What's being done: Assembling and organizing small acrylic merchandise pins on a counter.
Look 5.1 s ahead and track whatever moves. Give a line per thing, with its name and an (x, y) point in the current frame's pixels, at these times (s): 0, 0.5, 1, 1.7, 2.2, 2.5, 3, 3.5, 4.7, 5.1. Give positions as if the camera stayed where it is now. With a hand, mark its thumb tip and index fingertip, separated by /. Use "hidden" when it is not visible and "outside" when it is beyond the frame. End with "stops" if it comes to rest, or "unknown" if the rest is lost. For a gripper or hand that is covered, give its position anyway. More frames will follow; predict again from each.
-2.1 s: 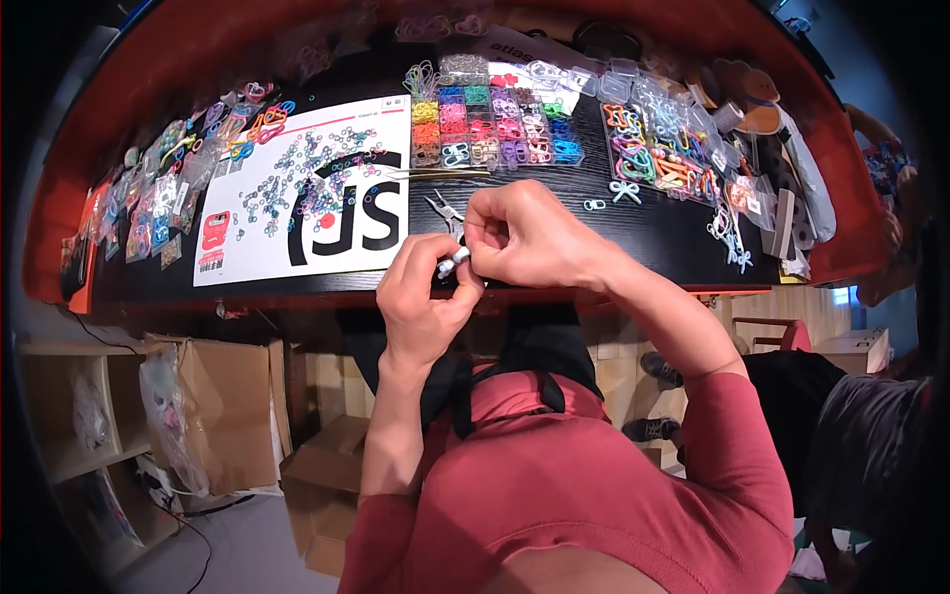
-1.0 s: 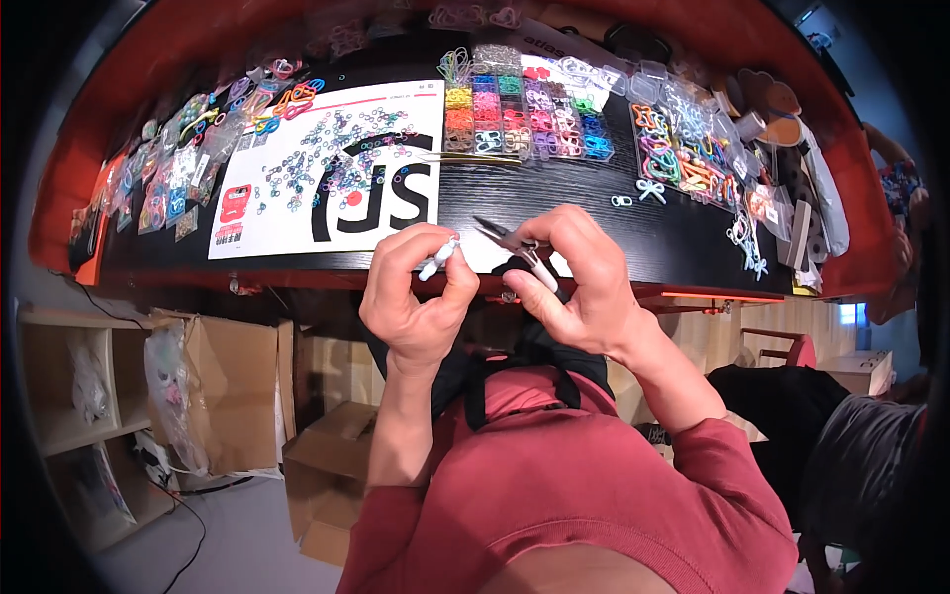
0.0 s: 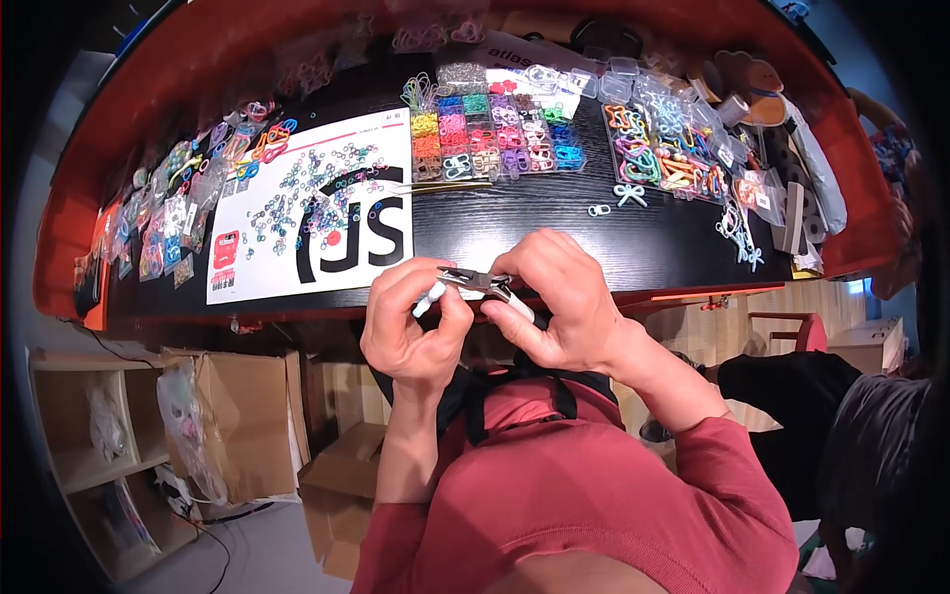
small black-handled pliers: (491, 285) (504, 276) (505, 305) (519, 258) (510, 266) (541, 259) (561, 249) (556, 259) (529, 64) (554, 139)
light blue bow charm: (430, 297) (440, 285) (436, 323) (434, 269) (435, 263) (438, 255) (484, 233) hidden (474, 235) (509, 226)
left hand: (451, 284)/(434, 270) (467, 274)/(447, 258) (463, 297)/(441, 286) (456, 267)/(443, 250) (458, 262)/(443, 243) (459, 257)/(450, 242) (510, 247)/(504, 225) unknown
right hand: (491, 311)/(506, 275) (510, 294)/(523, 265) (507, 317)/(531, 289) (516, 287)/(525, 252) (518, 285)/(525, 245) (533, 276)/(543, 245) (562, 278)/(573, 244) (556, 279)/(563, 252) (540, 98)/(574, 18) unknown

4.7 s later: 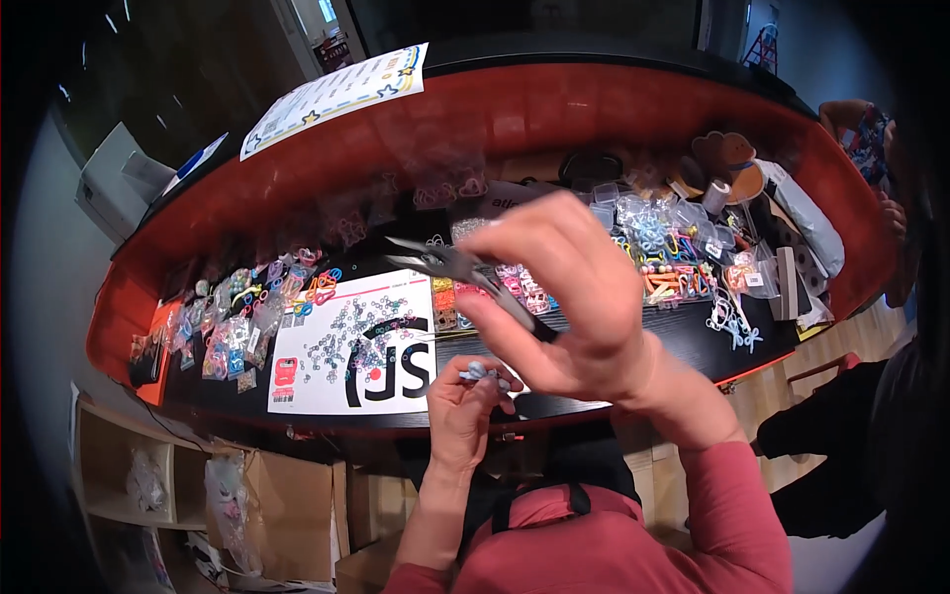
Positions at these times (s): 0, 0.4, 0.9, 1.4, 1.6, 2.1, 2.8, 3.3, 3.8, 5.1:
small black-handled pliers: (468, 270) (507, 308) (538, 337) (532, 345) (532, 349) (538, 346) (548, 359) (532, 381) (526, 391) (535, 379)
light blue bow charm: (475, 371) (501, 363) (480, 358) (503, 371) (507, 373) (488, 372) (491, 375) (473, 384) (465, 390) (478, 372)
left hand: (490, 381)/(491, 372) (506, 369)/(509, 354) (489, 357)/(488, 343) (512, 370)/(503, 355) (514, 373)/(507, 358) (507, 374)/(499, 360) (506, 373)/(495, 360) (494, 377)/(478, 365) (490, 384)/(473, 371) (494, 382)/(489, 365)
right hand: (474, 295)/(476, 248) (251, 28)/(267, 6) (539, 353)/(541, 326) (526, 361)/(524, 350) (525, 362)/(527, 354) (529, 367)/(531, 352) (539, 383)/(541, 360) (528, 400)/(534, 378) (523, 409)/(534, 388) (537, 397)/(540, 369)

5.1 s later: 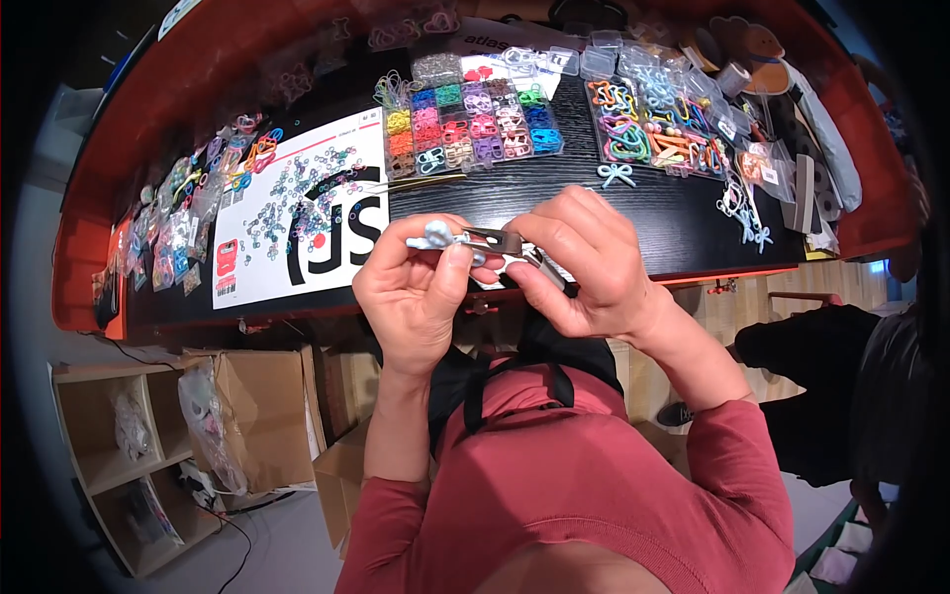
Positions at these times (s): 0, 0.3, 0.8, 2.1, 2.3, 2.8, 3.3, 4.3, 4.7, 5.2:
small black-handled pliers: (515, 247) (520, 233) (498, 203) stops
light blue bow charm: (436, 236) (443, 221) (444, 201) (693, 233) (724, 238) (739, 236) stops
light blue bow charm: (615, 174) (615, 174) (615, 174) (615, 174) (615, 174) (615, 174) (564, 224) (526, 213) (474, 230) (474, 230)
small light blue clasp: (580, 194) (580, 194) (580, 194) (580, 194) (580, 194) (580, 194) (580, 194) (510, 210) (461, 225) (392, 247)
left hand: (459, 250)/(451, 226) (456, 231)/(455, 209) (427, 197)/(451, 187) (611, 245)/(604, 227) (610, 248)/(605, 230) (611, 289)/(615, 281) (556, 233)/(551, 216) (501, 223)/(494, 209) (446, 226)/(450, 218) (370, 241)/(364, 232)
right hand: (517, 271)/(522, 233) (520, 246)/(526, 216) (502, 213)/(499, 181) (710, 229)/(710, 225) (738, 231)/(743, 224) (659, 212)/(665, 201) (594, 231)/(597, 223) (537, 222)/(547, 206) (545, 200)/(543, 186) (450, 188)/(450, 180)

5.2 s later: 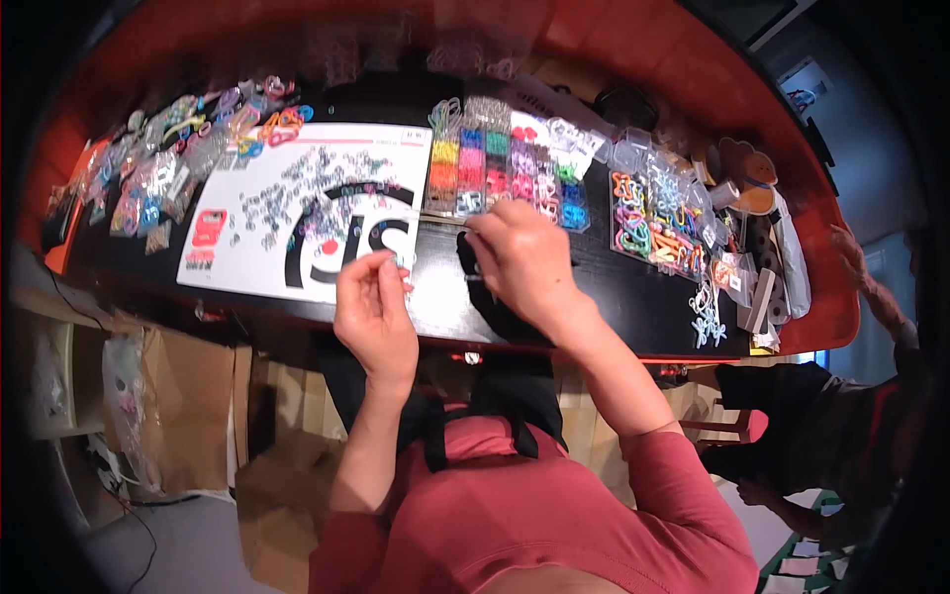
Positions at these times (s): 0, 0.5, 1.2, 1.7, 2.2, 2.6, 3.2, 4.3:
small light blue clasp: (404, 282) (425, 272) (474, 258) (489, 278) (494, 274) (497, 267) (507, 252) (494, 253)
metal tweezers: (442, 221) (450, 241) (599, 219) (581, 181) (558, 173) (573, 189) (568, 259) (543, 262)
left hand: (386, 270)/(382, 259) (405, 269)/(408, 258) (468, 253)/(469, 246) (483, 272)/(483, 264) (494, 274)/(486, 248) (496, 265)/(491, 246) (515, 260)/(508, 242) (498, 258)/(495, 245)
right hand: (475, 241)/(478, 234) (465, 260)/(474, 247) (606, 237)/(602, 227) (581, 187)/(588, 187) (561, 181)/(568, 181) (575, 202)/(583, 203) (570, 267)/(584, 266) (548, 267)/(547, 270)

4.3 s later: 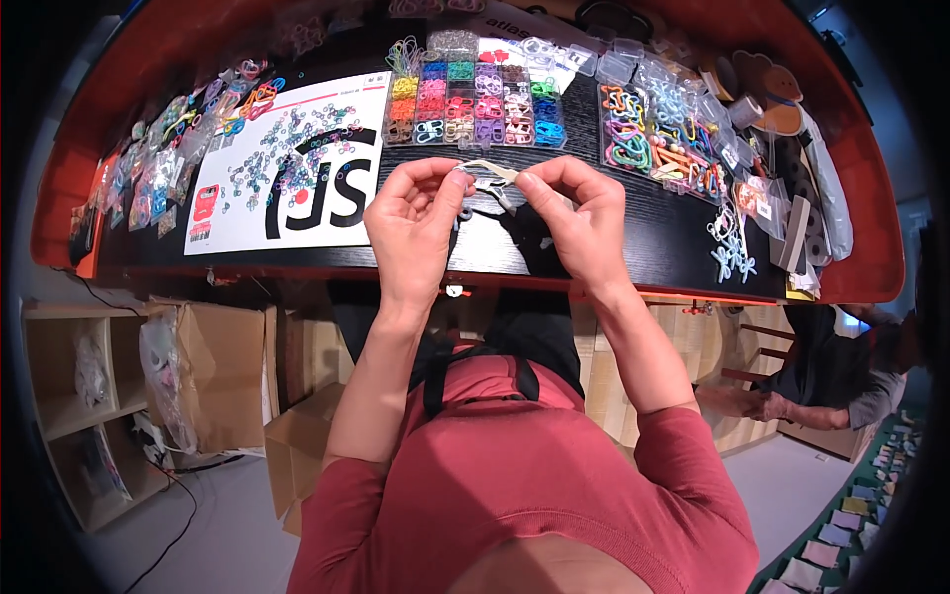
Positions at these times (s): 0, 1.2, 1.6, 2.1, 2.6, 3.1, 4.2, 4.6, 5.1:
light blue bow charm: hidden (472, 190) (467, 202) (467, 213) (465, 217) (462, 187) (501, 238) (492, 260) (481, 238)
small light blue clasp: (465, 172) (412, 206) (427, 222) (436, 227) hidden hidden hidden hidden hidden
metal tweezers: (502, 172) (610, 182) stops
left hand: (460, 176)/(458, 163) (408, 205)/(406, 201) (438, 218)/(437, 212) (448, 224)/(448, 219) (455, 225)/(458, 224) (464, 208)/(462, 202) (494, 219)/(512, 217) (490, 241)/(500, 233) (479, 222)/(485, 223)
right hand: (521, 181)/(524, 186) (486, 204)/(475, 183) (491, 210)/(476, 185) (481, 210)/(470, 191) (477, 196)/(469, 172) (477, 215)/(489, 208) (521, 222)/(521, 213) (516, 254)/(522, 237) (819, 323)/(891, 227)

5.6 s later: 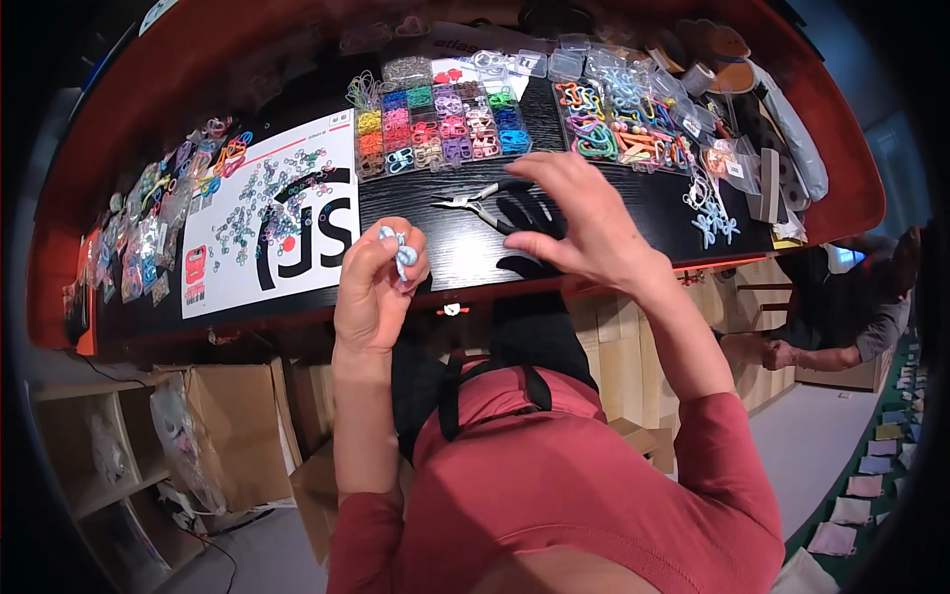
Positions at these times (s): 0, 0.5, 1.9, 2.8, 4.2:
small black-handled pliers: (477, 202) (534, 177) (520, 255) (527, 252) (546, 230)
light blue bow charm: (401, 254) (419, 245) (461, 281) (464, 249) (499, 227)
left hand: (393, 237)/(398, 246) (410, 228)/(418, 233) (457, 259)/(489, 255) (475, 243)/(473, 240) (472, 222)/(492, 200)
right hand: (520, 234)/(525, 170) (536, 204)/(536, 189) (531, 273)/(536, 239) (529, 274)/(538, 235) (545, 250)/(565, 231)

